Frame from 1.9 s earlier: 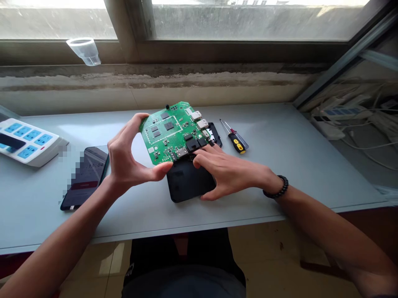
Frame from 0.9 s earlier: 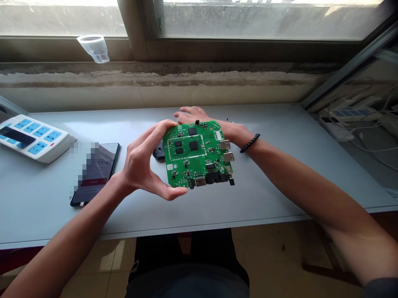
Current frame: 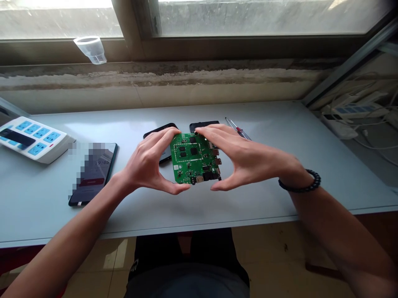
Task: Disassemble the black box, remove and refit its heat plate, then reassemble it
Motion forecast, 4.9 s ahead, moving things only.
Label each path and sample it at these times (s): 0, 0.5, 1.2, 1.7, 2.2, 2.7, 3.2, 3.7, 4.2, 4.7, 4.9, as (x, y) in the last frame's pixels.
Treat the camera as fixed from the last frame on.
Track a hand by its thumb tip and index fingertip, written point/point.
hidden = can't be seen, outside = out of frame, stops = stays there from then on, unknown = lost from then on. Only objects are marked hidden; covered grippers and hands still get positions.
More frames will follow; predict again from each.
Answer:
green circuit board: (195, 158) (195, 154) (183, 176) (174, 182) (172, 178) (169, 174) stops
black box lid with metal heat plate: (205, 131) (205, 131) (205, 131) (205, 131) (205, 131) (205, 131) (205, 131) (205, 131) (205, 131) (213, 136) (214, 139)
black and yellow screwdriver: (239, 139) (239, 139) (239, 139) (239, 139) (239, 139) (239, 139) (239, 139) (239, 139) (242, 141) (244, 131) (250, 105)
left hand: (187, 182)/(187, 136) (186, 184)/(184, 129) (161, 160)/(158, 127) (157, 143)/(152, 121) (149, 127)/(150, 123) (153, 130)/(153, 135) (161, 139)/(161, 145) (178, 148)/(178, 149) (205, 152)/(200, 130) (207, 150)/(199, 131) (209, 154)/(202, 129)
right hand: (209, 189)/(191, 134) (205, 178)/(192, 130) (199, 195)/(180, 159) (181, 202)/(170, 166) (178, 198)/(171, 165) (177, 189)/(172, 163) (210, 137)/(222, 150) (236, 119)/(249, 127) (233, 135)/(258, 138) (245, 138)/(259, 139) (246, 112)/(254, 120)

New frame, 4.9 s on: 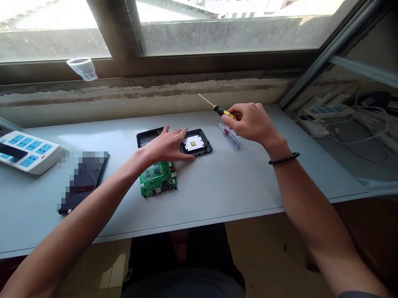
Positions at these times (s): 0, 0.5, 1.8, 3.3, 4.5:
black box lid with metal heat plate: (195, 143) (200, 164) (201, 181) stops
black and yellow screwdriver: (225, 113) (231, 99) (221, 145) (232, 142) (231, 142)
left hand: (195, 157)/(189, 135) (199, 181)/(194, 146) (200, 197)/(190, 158) (198, 208)/(191, 162) (196, 200)/(192, 168)
right hand: (224, 118)/(231, 124) (238, 99)/(235, 97) (219, 139)/(222, 144) (232, 139)/(235, 145) (229, 140)/(234, 145)

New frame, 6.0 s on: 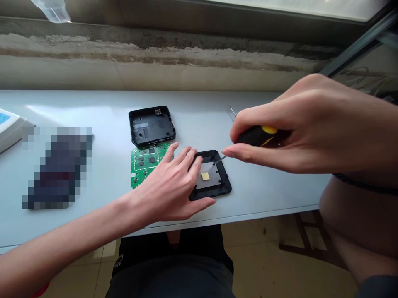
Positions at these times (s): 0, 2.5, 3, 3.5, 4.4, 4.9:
black and yellow screwdriver: (252, 139) hidden (250, 140) (243, 133) (247, 134) (253, 133)
left hand: (211, 196)/(200, 162) (206, 186)/(201, 166) stops

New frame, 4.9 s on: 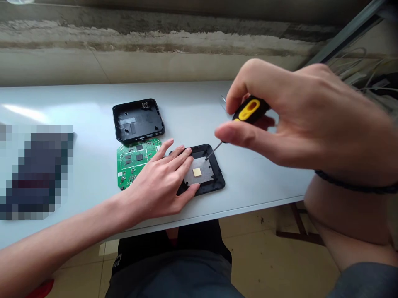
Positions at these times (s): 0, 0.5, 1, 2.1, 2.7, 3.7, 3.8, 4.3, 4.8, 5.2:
black and yellow screwdriver: (240, 121) (235, 118) (244, 126) (237, 124) (241, 117) (243, 118) (247, 118) stops
small black screw: (206, 159) (205, 160) (206, 160) (209, 159) (215, 157) (220, 154) (219, 154) (218, 155) stops
right hand: (217, 125)/(238, 116) (217, 121)/(225, 113) (236, 110)/(241, 115) (225, 119)/(227, 121) (231, 112)/(235, 112) (231, 111)/(242, 117) (230, 112)/(241, 116) (243, 118)/(238, 117) (252, 120)/(254, 105) (247, 99)/(255, 110)

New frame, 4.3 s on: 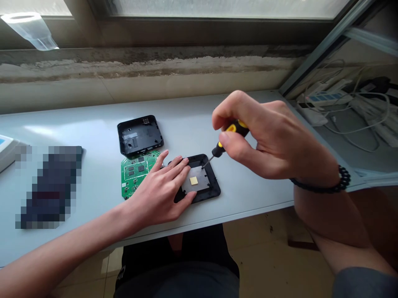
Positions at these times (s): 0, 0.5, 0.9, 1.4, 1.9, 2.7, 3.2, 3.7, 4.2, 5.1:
black and yellow screwdriver: (227, 137) (226, 133) (228, 135) (228, 131) (231, 133) (258, 130) (254, 129) (241, 147) (235, 153) (235, 161)
small black screw: (203, 167) (201, 168) (203, 169) (208, 171) hidden hidden hidden (201, 148) stops
left hand: (194, 190)/(192, 169) (194, 190)/(192, 170) (194, 191)/(190, 171) (195, 179)/(193, 168) (202, 166)/(201, 175) (194, 146)/(193, 152) (196, 140)/(198, 146) (193, 186)/(194, 167) (191, 188)/(189, 171) (194, 193)/(192, 177)
right hand: (223, 135)/(219, 135) (231, 136)/(229, 126) (225, 120)/(233, 129) (220, 134)/(224, 117) (216, 133)/(225, 132) (241, 132)/(247, 130) (238, 124)/(241, 126) (229, 145)/(236, 149) (219, 151)/(232, 154) (212, 178)/(233, 170)

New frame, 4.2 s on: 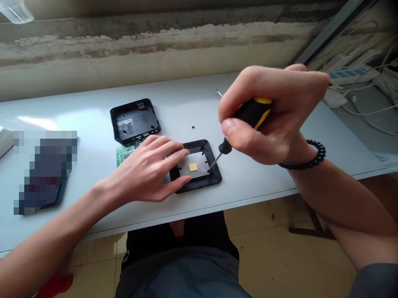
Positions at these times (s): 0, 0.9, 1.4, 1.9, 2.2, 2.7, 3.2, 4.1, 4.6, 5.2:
black and yellow screwdriver: (239, 127) (238, 136) (241, 140) (236, 134) (236, 133) (240, 135) (233, 138) (234, 126) stops
left hand: (189, 174)/(188, 157) (193, 179)/(191, 164) (193, 175)/(193, 168) (195, 181)/(192, 160) (192, 181)/(192, 158) (191, 178)/(192, 158) stops
right hand: (219, 126)/(235, 130) (210, 158)/(236, 148) (218, 148)/(237, 144) (215, 134)/(231, 135) (211, 141)/(231, 140) (227, 145)/(226, 144) (223, 153)/(229, 141) (212, 116)/(223, 115) (207, 127)/(225, 115) (214, 124)/(230, 122)

